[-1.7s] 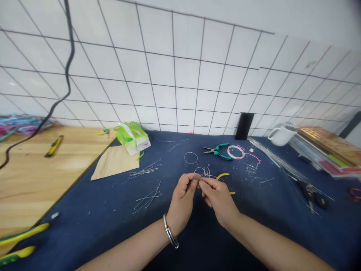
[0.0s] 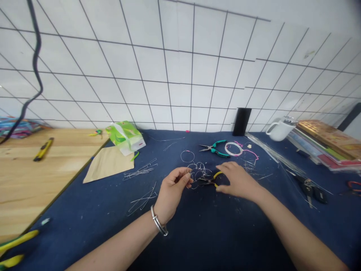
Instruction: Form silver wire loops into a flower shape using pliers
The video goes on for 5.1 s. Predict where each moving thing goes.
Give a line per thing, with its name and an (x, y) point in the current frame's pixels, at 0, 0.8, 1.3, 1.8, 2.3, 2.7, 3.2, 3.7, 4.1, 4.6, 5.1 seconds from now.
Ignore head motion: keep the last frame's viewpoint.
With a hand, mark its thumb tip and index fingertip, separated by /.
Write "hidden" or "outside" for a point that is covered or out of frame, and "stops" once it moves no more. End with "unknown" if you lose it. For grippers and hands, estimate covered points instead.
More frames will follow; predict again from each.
silver wire loop flower: (199, 173) (196, 170) (201, 177) (203, 177) (203, 177) (204, 178) (206, 177) (207, 178) (206, 178) (198, 183) (201, 199)
yellow-handled pliers: (214, 181) (215, 181) (208, 193) (208, 193) (208, 192) (208, 193) (208, 194) (209, 195) (209, 195) (214, 192) (219, 194)
left hand: (191, 175)/(192, 171) (188, 171)/(189, 168) (193, 177)/(194, 174) (193, 177)/(195, 176) (194, 178)/(195, 177) (194, 177)/(195, 177) (195, 178)/(196, 178) (195, 178)/(197, 179) (195, 178)/(197, 179) (190, 175)/(194, 176) (196, 186)/(201, 186)
right hand: (219, 186)/(217, 169) (221, 180)/(215, 184) (210, 188)/(207, 199) (211, 188)/(206, 199) (210, 190)/(206, 199) (211, 188)/(206, 197) (211, 187)/(204, 196) (211, 188)/(206, 197) (211, 188)/(206, 200) (218, 188)/(215, 201) (220, 189)/(220, 202)

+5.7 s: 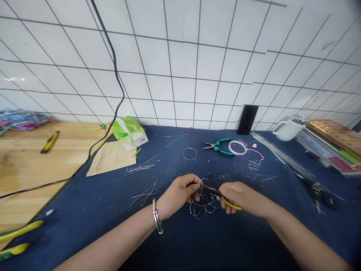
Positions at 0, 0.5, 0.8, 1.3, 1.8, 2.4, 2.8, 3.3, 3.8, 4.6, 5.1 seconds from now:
left hand: (202, 185)/(204, 187) (201, 185)/(203, 188) (202, 185)/(203, 189) (202, 186)/(204, 188) (203, 186)/(206, 189) (201, 188)/(205, 190) (199, 187)/(205, 188) (196, 190)/(204, 189) stops
right hand: (221, 189)/(223, 204) (221, 190)/(223, 204) (223, 189)/(227, 205) (223, 191)/(228, 204) (223, 189)/(226, 206) (223, 191)/(229, 207) (224, 194)/(228, 203) (223, 195)/(226, 203) (223, 199)/(225, 204) (223, 193)/(228, 204) (222, 192)/(227, 204)

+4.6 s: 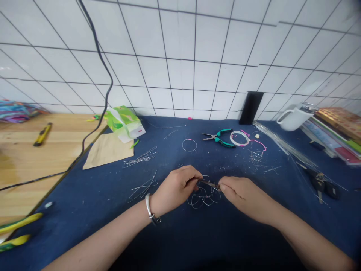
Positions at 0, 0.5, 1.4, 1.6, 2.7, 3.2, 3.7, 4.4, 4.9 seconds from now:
silver wire loop flower: (205, 195) (204, 194) (208, 187) (207, 185) (206, 187) (207, 185) (208, 185) (207, 189) (208, 191)
left hand: (193, 179)/(203, 181) (195, 180)/(203, 182) (197, 180)/(204, 178) (194, 177)/(201, 176) (199, 174)/(201, 175) (198, 174)/(202, 175) (200, 174)/(206, 174) (202, 176)/(209, 178) (203, 177)/(210, 180)
right hand: (225, 186)/(230, 197) (224, 185)/(228, 196) (226, 183)/(227, 194) (226, 183)/(228, 194) (219, 184)/(216, 194) (219, 183)/(218, 195) (219, 181)/(219, 194) (219, 182)/(217, 192) (219, 181)/(216, 191)

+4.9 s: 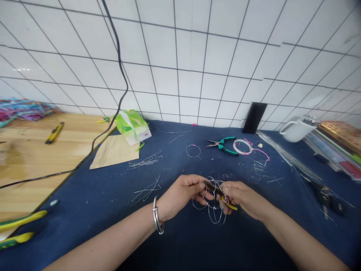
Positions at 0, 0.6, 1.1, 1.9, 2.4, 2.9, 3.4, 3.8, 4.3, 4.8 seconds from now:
silver wire loop flower: (212, 198) (212, 199) (212, 200) (207, 186) (206, 190) (209, 193) (207, 193) (206, 189) stops
yellow-handled pliers: (223, 196) (223, 198) (224, 198) (232, 186) (243, 181) stops
left hand: (208, 184)/(215, 187) (208, 184)/(215, 187) (208, 185)/(215, 187) (197, 175)/(203, 175) (197, 180)/(206, 181) (200, 179)/(206, 183) (206, 180)/(205, 187) (203, 178)/(203, 184) stops
right hand: (223, 189)/(219, 199) (222, 190)/(219, 200) (222, 190)/(219, 201) (232, 180)/(228, 179) (207, 175)/(205, 178) (207, 173)/(205, 175) (207, 172)/(205, 173) (207, 173)/(206, 175) (207, 174)/(209, 175) (208, 172)/(210, 174)

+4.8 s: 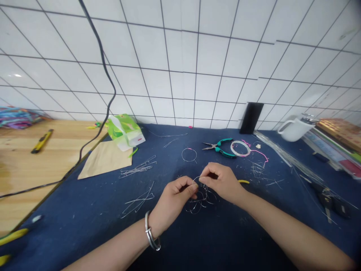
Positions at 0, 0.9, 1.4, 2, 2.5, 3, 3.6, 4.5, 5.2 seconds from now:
silver wire loop flower: (200, 196) (202, 196) (201, 197) (202, 197) (198, 193) (198, 195) (199, 195) (202, 203) (205, 199)
yellow-handled pliers: (240, 187) (240, 187) (240, 187) (240, 187) (234, 191) (233, 186) (221, 189) (222, 193) (222, 193)
left hand: (197, 184)/(198, 191) (201, 189)/(203, 185) (201, 191)/(200, 190) (202, 192)/(203, 194) (199, 188)/(199, 191) (200, 188)/(199, 191) (200, 190)/(199, 193) (204, 193)/(203, 193) (204, 191)/(202, 194)
right hand: (202, 178)/(204, 181) (200, 180)/(201, 184) (199, 182)/(201, 185) (198, 182)/(200, 184) (242, 207)/(236, 183) (231, 192)/(229, 182) (217, 201)/(215, 188) (217, 200)/(219, 188) (218, 197)/(220, 190)

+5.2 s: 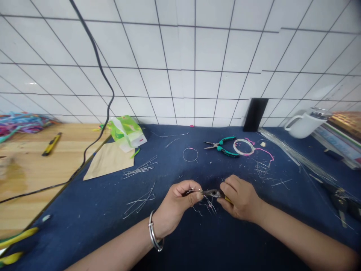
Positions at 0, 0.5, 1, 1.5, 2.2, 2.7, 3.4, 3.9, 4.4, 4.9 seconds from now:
silver wire loop flower: (204, 202) (206, 200) (206, 198) (203, 199) (202, 200) (201, 205) (200, 189) (200, 184) (202, 182) (202, 187)
left hand: (204, 194)/(202, 196) (203, 192)/(201, 195) (202, 191)/(200, 195) (202, 189)/(200, 192) (201, 189)/(202, 190) (197, 183)/(201, 191) (194, 182)/(198, 186) (192, 185)/(198, 191) (193, 184)/(199, 188) (192, 181)/(197, 188)

